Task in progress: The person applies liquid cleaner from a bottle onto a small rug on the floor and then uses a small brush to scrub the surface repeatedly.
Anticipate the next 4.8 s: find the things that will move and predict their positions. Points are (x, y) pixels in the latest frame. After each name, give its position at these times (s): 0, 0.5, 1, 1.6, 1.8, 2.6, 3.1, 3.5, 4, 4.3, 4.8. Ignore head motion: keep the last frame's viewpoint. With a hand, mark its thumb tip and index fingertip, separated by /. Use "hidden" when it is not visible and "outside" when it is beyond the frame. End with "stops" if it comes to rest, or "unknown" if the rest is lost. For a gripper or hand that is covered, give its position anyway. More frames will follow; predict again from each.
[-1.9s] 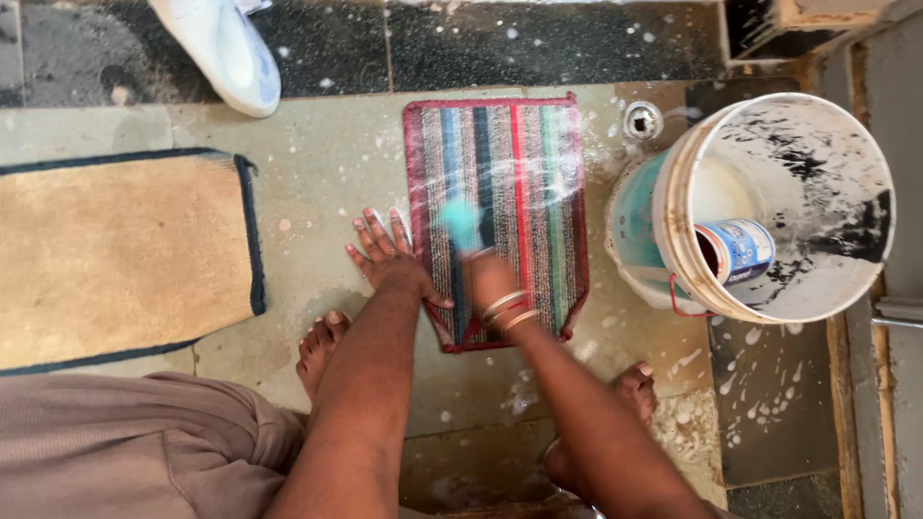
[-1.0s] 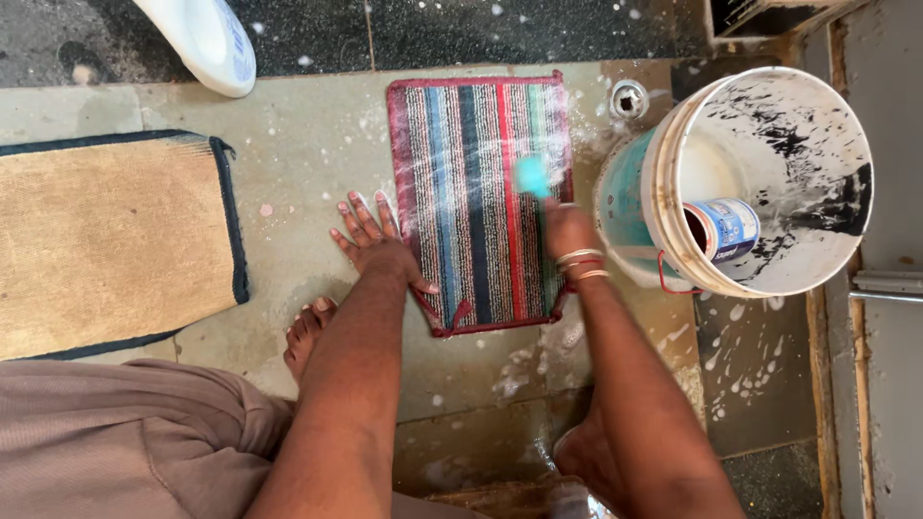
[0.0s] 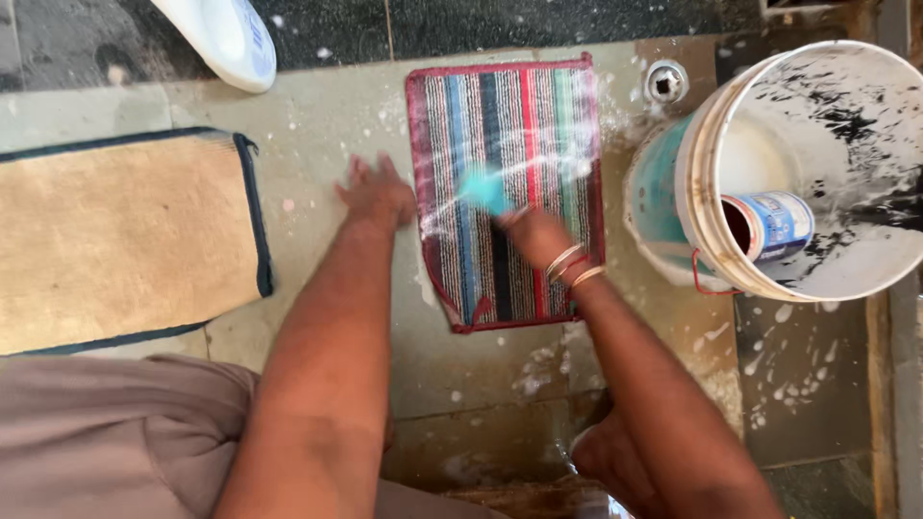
small turquoise scrub brush: (485, 192) (464, 300) (456, 261) (507, 162) (474, 249) (498, 175) (493, 172) (493, 169) (462, 188) (440, 323) (440, 323)
left hand: (406, 210)/(379, 147) (415, 168)/(403, 126) (415, 176)/(405, 132) (423, 203)/(431, 159) (420, 275)/(421, 181) (422, 299)/(423, 191) (424, 300)/(422, 189) (414, 289)/(425, 185) (397, 285)/(425, 178) (394, 289)/(412, 171) (394, 290)/(413, 173)
right hand: (504, 220)/(507, 227) (493, 304)/(508, 304) (490, 267)/(486, 270) (540, 186)/(549, 192) (515, 273)/(507, 271) (518, 205)/(531, 218) (521, 188)/(532, 201) (532, 201)/(533, 205) (487, 205)/(504, 213) (471, 313)/(475, 310) (466, 319)/(483, 314)

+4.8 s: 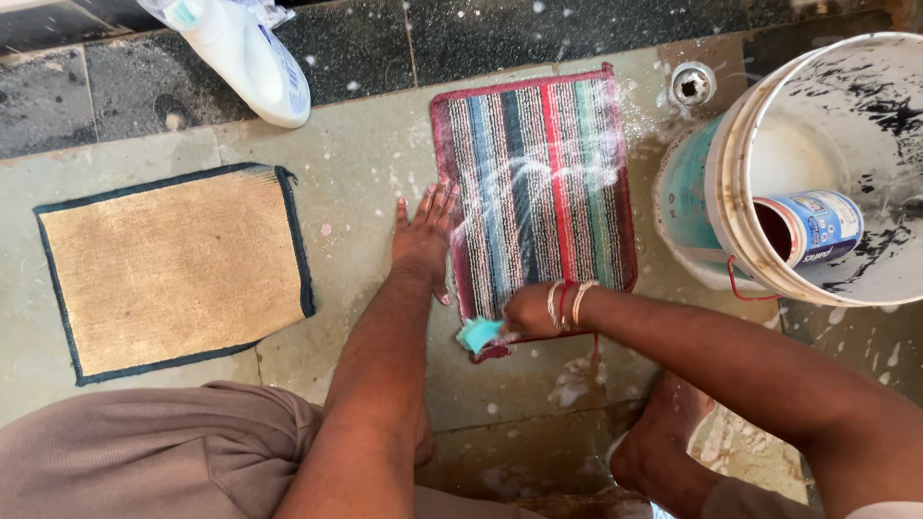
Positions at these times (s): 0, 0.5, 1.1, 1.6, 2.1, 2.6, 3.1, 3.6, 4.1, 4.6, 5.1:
small turquoise scrub brush: (482, 334) (491, 341) (500, 294) (522, 282) (542, 242) (553, 246) (602, 191) (599, 202) (571, 255) (591, 155) (530, 268)
striped rug with maroon border: (535, 205) (545, 201) (533, 200) (531, 205) (530, 202) (529, 201) (533, 201) (534, 201) (528, 198) (514, 177) (521, 175)
left hand: (437, 303)/(453, 191) (448, 301)/(445, 188) (461, 300)/(455, 201) (462, 305)/(456, 205) (462, 305)/(457, 205) (461, 304)/(455, 197) (459, 303)/(459, 197) (459, 298)/(459, 194) (471, 228)/(440, 216) (416, 157)/(417, 157) (468, 306)/(487, 202)
right hand: (507, 330)/(524, 326) (521, 343)/(542, 331) (528, 293)/(528, 293) (549, 289)/(541, 287) (568, 248)/(583, 255) (574, 249)/(594, 259) (616, 228)/(618, 229) (619, 224)/(631, 238) (592, 269)/(610, 275) (604, 183)/(625, 201) (563, 283)/(547, 280)

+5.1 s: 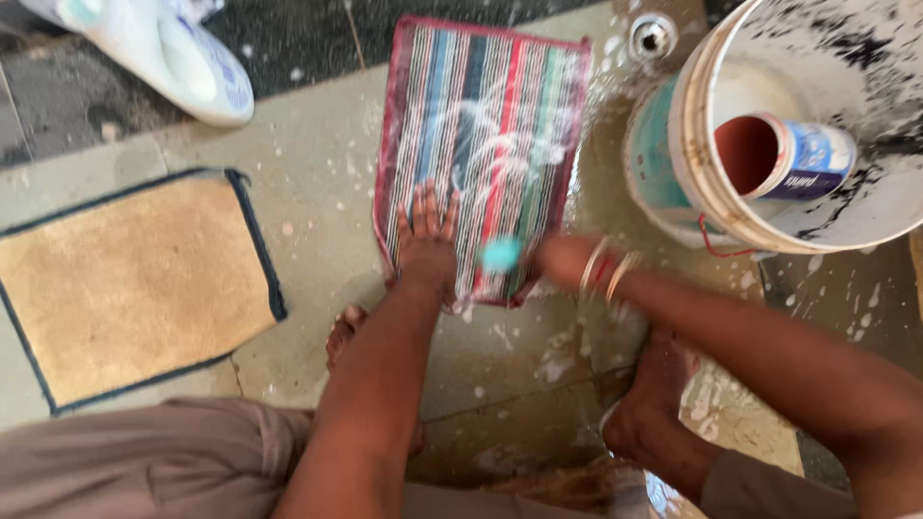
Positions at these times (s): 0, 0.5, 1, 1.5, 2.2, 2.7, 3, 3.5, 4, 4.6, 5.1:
small turquoise scrub brush: (503, 255) (530, 199) (552, 166) (557, 177) (570, 158) (560, 139) (531, 276) (534, 260) (542, 201) (569, 120) (582, 100)
left hand: (444, 302)/(449, 193) (453, 300)/(453, 192) (461, 288)/(450, 195) (453, 281)/(447, 182) (452, 283)/(446, 180) (457, 293)/(444, 187) stops
right hand: (538, 266)/(523, 265) (555, 208)/(578, 224) (573, 182)/(588, 200) (577, 208)/(588, 222) (588, 184)/(597, 200) (571, 172)/(584, 184) (563, 281)/(581, 287) (560, 267)/(577, 274) (564, 234)/(572, 235) (578, 139)/(588, 159) (572, 142)/(576, 152)

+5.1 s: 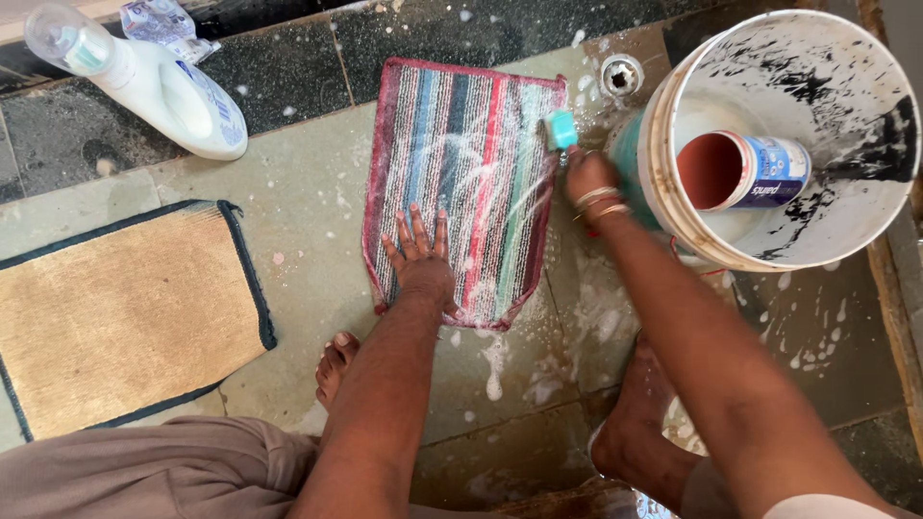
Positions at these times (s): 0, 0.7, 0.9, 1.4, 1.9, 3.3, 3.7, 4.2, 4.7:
small turquoise scrub brush: (562, 131) (494, 293) (526, 232) (497, 328) (523, 309) (516, 325) (533, 295) (512, 306) (507, 307)
right hand: (555, 170)/(559, 180) (524, 294)/(530, 293) (549, 252)/(554, 251) (531, 334)/(544, 335) (553, 315)/(570, 317) (539, 327)/(568, 323) (553, 308)/(568, 308) (534, 299)/(559, 303) (533, 307)/(557, 310)

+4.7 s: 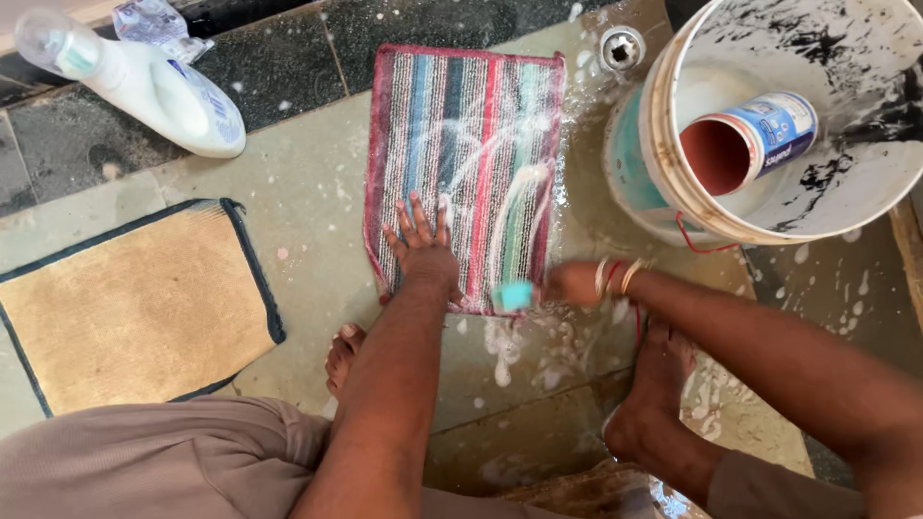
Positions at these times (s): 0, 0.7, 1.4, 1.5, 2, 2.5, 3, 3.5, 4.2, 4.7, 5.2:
small turquoise scrub brush: (515, 296) (535, 203) (520, 215) (556, 161) (562, 159) (537, 256) (528, 316) (551, 294) (539, 279) (540, 311) (534, 240)
left hand: (456, 301)/(438, 208) (456, 300)/(441, 197) (455, 300)/(442, 200) (455, 302)/(443, 201) (456, 303)/(442, 204) (456, 304)/(441, 203) (452, 299)/(440, 199) (485, 302)/(445, 210) (564, 394)/(563, 341) (554, 419)/(555, 347) (544, 416)/(556, 346)
right hand: (541, 295)/(565, 298) (567, 236)/(568, 238) (549, 232)/(556, 238) (567, 187)/(578, 206) (566, 194)/(574, 207) (553, 281)/(573, 285) (560, 322)/(574, 325) (568, 299)/(595, 301) (559, 292)/(582, 300) (570, 304)/(576, 303) (571, 280)/(558, 275)

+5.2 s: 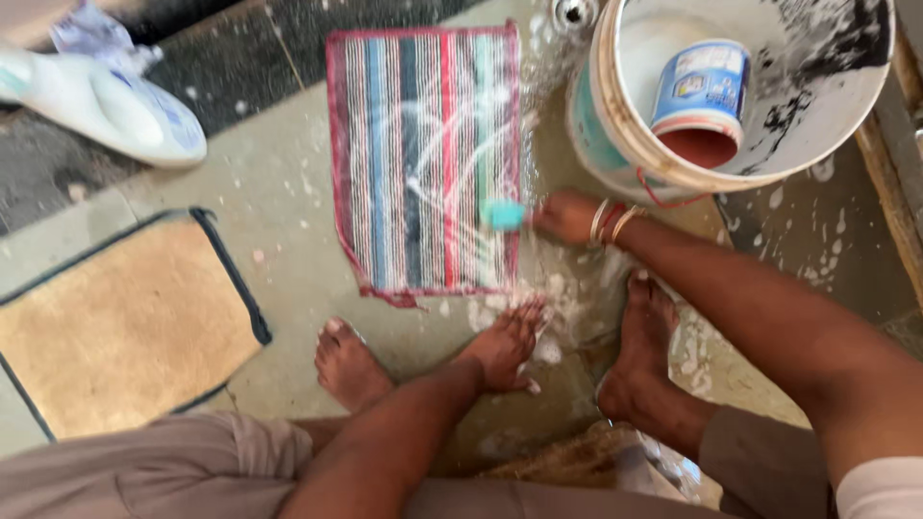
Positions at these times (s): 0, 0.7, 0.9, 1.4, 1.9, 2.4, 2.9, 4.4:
small turquoise scrub brush: (505, 215) (504, 210) (523, 296) (489, 242) (494, 177) (465, 279) (452, 301) (352, 319)
left hand: (532, 388)/(536, 318) (533, 391)/(534, 326) (534, 392)/(533, 324) (492, 408)/(531, 335) (468, 381)/(530, 335) (481, 362)/(531, 348) (418, 364)/(397, 285) (342, 249)/(281, 202)
right hand: (546, 250)/(533, 247) (532, 230)/(555, 233) (542, 294)/(566, 288) (529, 251)/(527, 248) (520, 215)/(529, 220) (485, 285)/(496, 282) (469, 294)/(494, 295) (371, 321)/(393, 316)

